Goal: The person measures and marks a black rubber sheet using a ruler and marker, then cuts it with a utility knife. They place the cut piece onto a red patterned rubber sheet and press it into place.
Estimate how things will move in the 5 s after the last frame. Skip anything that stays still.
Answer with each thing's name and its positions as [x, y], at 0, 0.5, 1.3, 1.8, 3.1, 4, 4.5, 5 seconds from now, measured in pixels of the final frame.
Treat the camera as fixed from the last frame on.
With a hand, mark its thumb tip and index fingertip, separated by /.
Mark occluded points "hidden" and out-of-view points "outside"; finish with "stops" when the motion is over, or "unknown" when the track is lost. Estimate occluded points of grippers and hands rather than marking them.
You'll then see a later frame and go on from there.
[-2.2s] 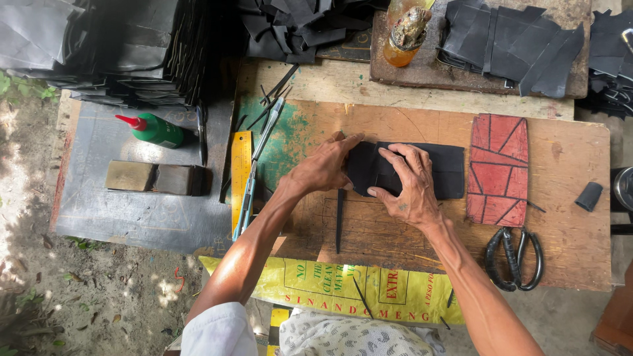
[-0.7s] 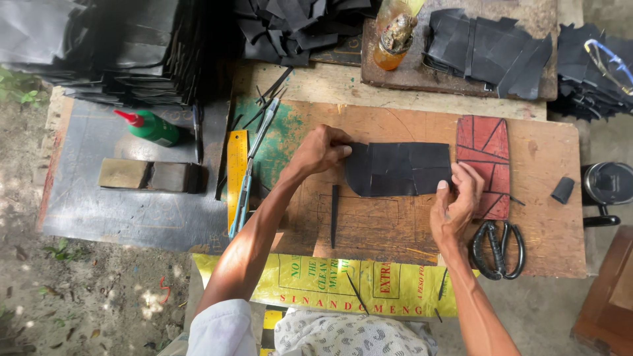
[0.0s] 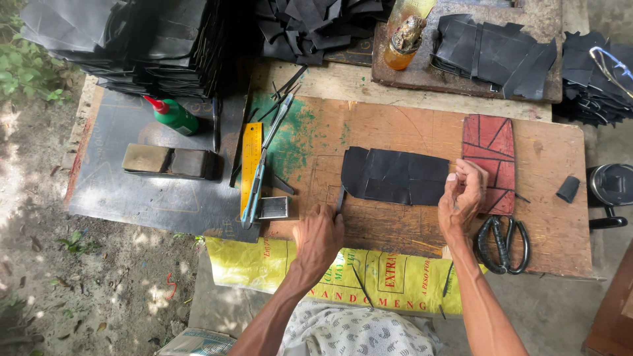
thin black rubber strip: [340, 203] [333, 180] [359, 176] stops
left hand: [340, 215]/[331, 221] [325, 205]/[322, 202] [348, 200]/[344, 194] [352, 192]/[345, 196] [349, 199]/[346, 198] stops
right hand: [453, 175]/[459, 161] [443, 175]/[445, 163] [367, 175]/[361, 162] [372, 173]/[365, 161] [358, 179]/[362, 163] stops

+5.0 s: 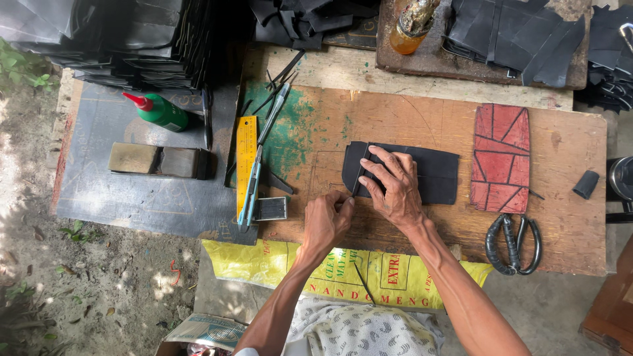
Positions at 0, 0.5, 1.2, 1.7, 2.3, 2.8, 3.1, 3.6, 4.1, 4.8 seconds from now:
small curved black rubber piece: [352, 164] [352, 164] [352, 164] [352, 164] [352, 164] [352, 164] [352, 164] [361, 176] [361, 175] [327, 165]
thin black rubber strip: [361, 171] [362, 176] [369, 167] [369, 167] [367, 167] [370, 169] [407, 137] stops
left hand: [349, 200]/[348, 203] [351, 202]/[350, 203] [358, 182]/[350, 174] [359, 183]/[350, 180] [342, 177]/[335, 176] [353, 180]/[342, 159] [347, 167]/[339, 144] [365, 150]/[365, 146] [367, 150]/[368, 147] [329, 149]/[343, 141]
right hand: [362, 179]/[364, 163] [367, 177]/[364, 176] [388, 164]/[391, 157] [384, 176]/[368, 158] [358, 185]/[367, 160] [370, 156]/[379, 147] [427, 131]/[431, 122] [375, 174]/[379, 151] [375, 173]/[379, 150] [386, 170]/[384, 151]

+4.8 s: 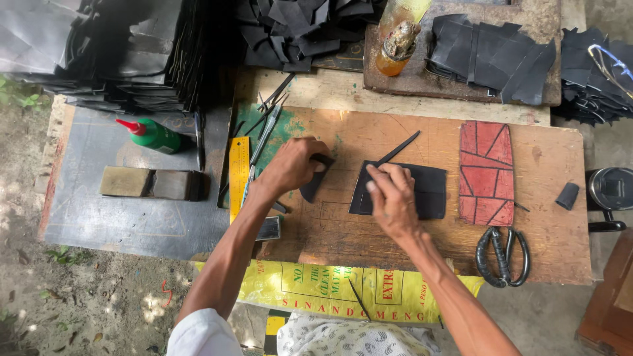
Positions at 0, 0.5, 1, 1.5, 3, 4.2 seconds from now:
small curved black rubber piece: [315, 179] [312, 163] [312, 163] [312, 163] [324, 167] [341, 181]
thin black rubber strip: [397, 149] [371, 163] [353, 180] stops
left hand: [318, 162]/[331, 155] [363, 173]/[358, 162] [342, 191]/[343, 187] [341, 204]/[340, 176] [318, 168]/[318, 164] [335, 191]/[340, 161]
right hand: [374, 181]/[372, 163] [384, 160]/[379, 163] [365, 186]/[365, 168] [358, 191]/[358, 169] [353, 198]/[361, 169] [352, 204]/[360, 173]

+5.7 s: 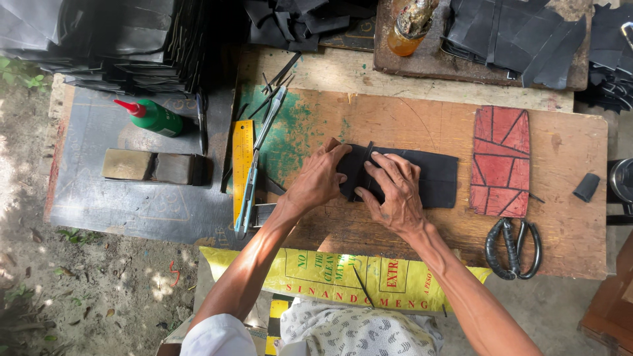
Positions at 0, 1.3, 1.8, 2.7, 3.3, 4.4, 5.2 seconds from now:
small curved black rubber piece: [351, 171] [351, 152] hidden hidden hidden hidden hidden
red patterned rubber sheet: [500, 161] [433, 195] [393, 177] stops
left hand: [342, 180]/[347, 148] [360, 184]/[363, 153] [344, 179]/[338, 166] [346, 176]/[336, 173] [338, 185]/[340, 150] [336, 179]/[334, 143] [337, 180]/[336, 145]
right hand: [358, 192]/[367, 165] [485, 192]/[507, 158] [450, 185]/[462, 165] [440, 185]/[445, 174] [443, 187]/[446, 175] stops

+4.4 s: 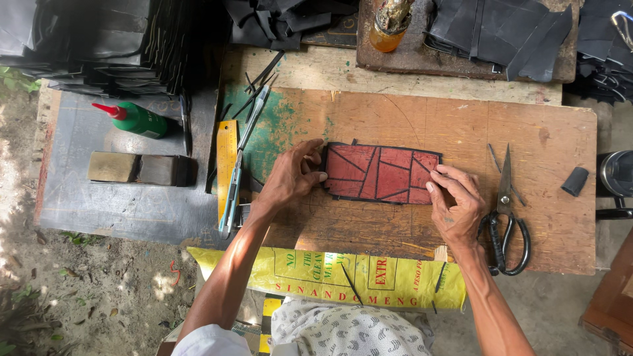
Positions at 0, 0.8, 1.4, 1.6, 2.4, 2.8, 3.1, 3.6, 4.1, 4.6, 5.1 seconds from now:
left hand: [323, 178]/[320, 141] [324, 179]/[322, 143] [322, 178]/[323, 143] [321, 178]/[326, 144] [322, 179]/[326, 146] [321, 182]/[326, 147] [318, 187]/[321, 154] [321, 192]/[320, 163] [320, 190]/[321, 163] [324, 185]/[323, 161] [312, 170]/[313, 152]
right hand: [430, 183]/[434, 173] [432, 184]/[436, 175] [440, 182]/[437, 175] [447, 179]/[441, 172] [443, 180]/[439, 173] [408, 198]/[421, 167] [397, 200]/[393, 171] [356, 202]/[356, 172] [361, 211]/[354, 169] stops

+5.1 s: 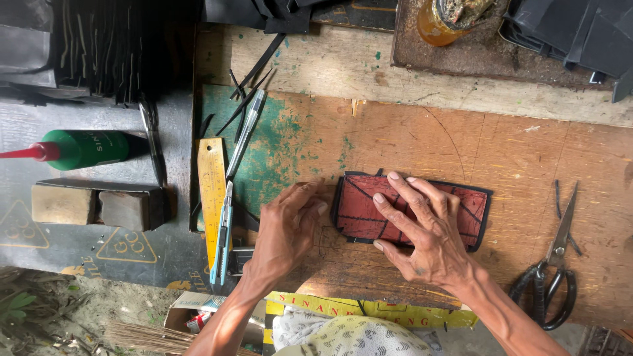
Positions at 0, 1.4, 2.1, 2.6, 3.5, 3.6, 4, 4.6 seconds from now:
left hand: [320, 204]/[322, 178] [345, 222]/[350, 191] [345, 229]/[360, 199] [343, 225]/[357, 195] [341, 224]/[356, 196] [341, 225]/[356, 195] [342, 224]/[355, 195] [329, 223]/[346, 178]
right hand: [378, 247]/[376, 200] [371, 243]/[371, 192] [412, 226]/[410, 206] [454, 235]/[469, 214] [462, 246]/[463, 215] stops

